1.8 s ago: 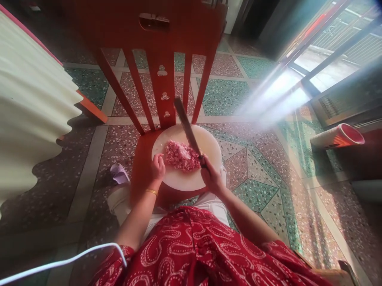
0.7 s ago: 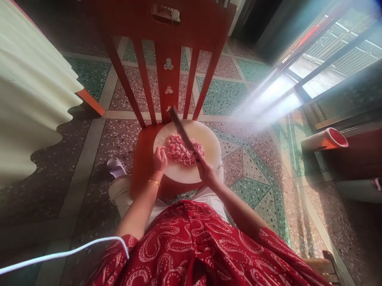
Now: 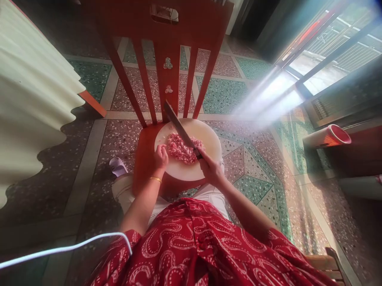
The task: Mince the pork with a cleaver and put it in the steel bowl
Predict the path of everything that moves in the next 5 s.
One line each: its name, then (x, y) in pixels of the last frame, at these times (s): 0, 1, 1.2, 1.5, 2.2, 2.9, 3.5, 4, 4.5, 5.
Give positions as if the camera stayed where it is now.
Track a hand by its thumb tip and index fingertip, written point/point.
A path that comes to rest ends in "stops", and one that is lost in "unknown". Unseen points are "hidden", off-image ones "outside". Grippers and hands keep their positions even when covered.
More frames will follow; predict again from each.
steel cleaver with black handle: (181, 130) (181, 149) (181, 135) (186, 150) (190, 123) (189, 134) (191, 142) (193, 142) (194, 142) (200, 111)
right hand: (199, 161)/(196, 150) (195, 163)/(193, 154) (199, 161)/(196, 151) (200, 164)/(197, 156) (205, 162)/(202, 150) (205, 163)/(203, 152) (205, 167)/(202, 158) unknown

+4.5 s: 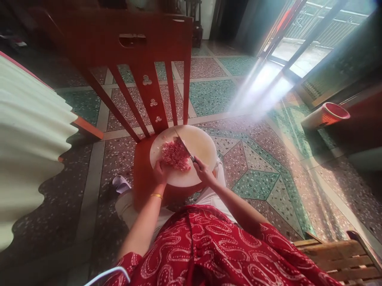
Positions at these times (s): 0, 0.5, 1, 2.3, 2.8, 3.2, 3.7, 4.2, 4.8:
steel cleaver with black handle: (186, 148) (180, 119) (182, 151) (178, 150) (176, 139) (179, 144) (175, 133) (175, 121) (180, 156)
right hand: (193, 164)/(192, 157) (200, 158)/(196, 144) (195, 167)/(194, 164) (195, 165)/(191, 155) (195, 162)/(192, 149) (196, 162)/(192, 151) (196, 161)/(192, 148) (195, 158)/(193, 143) (197, 169)/(193, 160)

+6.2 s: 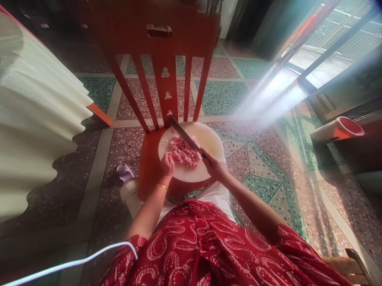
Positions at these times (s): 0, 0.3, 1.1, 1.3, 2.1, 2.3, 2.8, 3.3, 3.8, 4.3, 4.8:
steel cleaver with black handle: (186, 135) (188, 153) (202, 145) (203, 144) (204, 144) (208, 140) (192, 136) (196, 153) (190, 148) (191, 148) (189, 142)
left hand: (169, 156)/(171, 155) (169, 157)/(171, 155) (175, 138)/(178, 138) (175, 132)/(178, 131) (178, 136)/(178, 136) (184, 142)/(187, 142) (172, 154)/(174, 153) stops
right hand: (203, 160)/(200, 149) (201, 167)/(198, 157) (213, 165)/(210, 158) (213, 165)/(211, 158) (215, 165)/(212, 158) (219, 157)/(217, 152) (206, 144)/(202, 139) (215, 170)/(209, 160) (205, 164)/(201, 156) stops

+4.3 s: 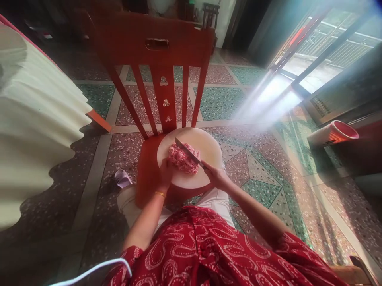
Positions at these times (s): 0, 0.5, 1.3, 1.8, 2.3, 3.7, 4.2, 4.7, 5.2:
steel cleaver with black handle: (189, 153) (186, 148) (186, 149) (183, 140) (186, 132) (202, 139) (186, 140) (193, 157) (190, 159)
left hand: (168, 161)/(170, 159) (168, 161)/(170, 159) (169, 161)/(170, 160) (168, 161)/(170, 159) (168, 161)/(170, 159) (178, 147)/(181, 147) (164, 159)/(166, 157) (161, 158)/(163, 155) (164, 158)/(167, 156)
right hand: (204, 170)/(200, 161) (204, 169)/(200, 159) (200, 166)/(196, 156) (201, 166)/(197, 155) (204, 165)/(202, 154) (214, 150)/(211, 152) (201, 142)/(197, 141) (214, 176)/(208, 167) (203, 175)/(199, 165)

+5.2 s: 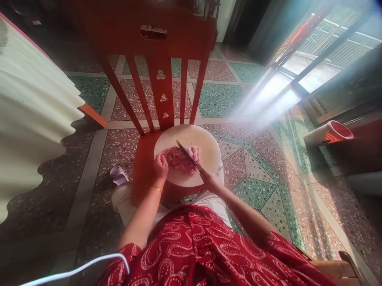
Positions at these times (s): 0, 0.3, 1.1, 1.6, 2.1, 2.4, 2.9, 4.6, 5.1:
steel cleaver with black handle: (188, 156) (182, 131) (183, 133) (186, 152) (190, 151) (190, 151) (190, 151) (176, 150) (177, 152)
round white cutting board: (187, 156) (187, 156) (187, 156) (187, 156) (187, 156) (183, 153) (173, 153) stops
left hand: (162, 155)/(164, 153) (162, 155)/(165, 153) (163, 155)/(165, 153) (163, 155)/(165, 153) (162, 155)/(165, 153) (157, 155)/(159, 153) (145, 158)/(147, 155) stops
right hand: (202, 173)/(198, 163) (198, 167)/(195, 154) (202, 163)/(199, 150) (200, 166)/(197, 163) (220, 160)/(223, 158) (211, 158)/(215, 156) (196, 163)/(199, 155) (190, 165)/(186, 155) (191, 168)/(187, 159)

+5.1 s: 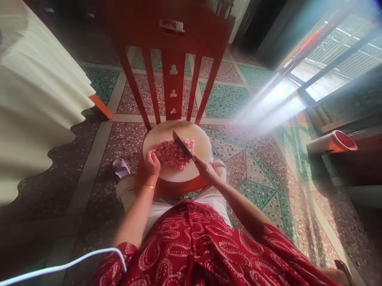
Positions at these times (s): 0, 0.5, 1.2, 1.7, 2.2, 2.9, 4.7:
steel cleaver with black handle: (184, 147) (181, 139) (186, 145) (187, 141) (190, 126) (194, 137) (174, 152)
right hand: (197, 163)/(193, 154) (198, 162)/(193, 152) (199, 162)/(196, 153) (204, 160)/(199, 153) (207, 155)/(203, 146) (206, 155)/(202, 147) (189, 169)/(186, 161)

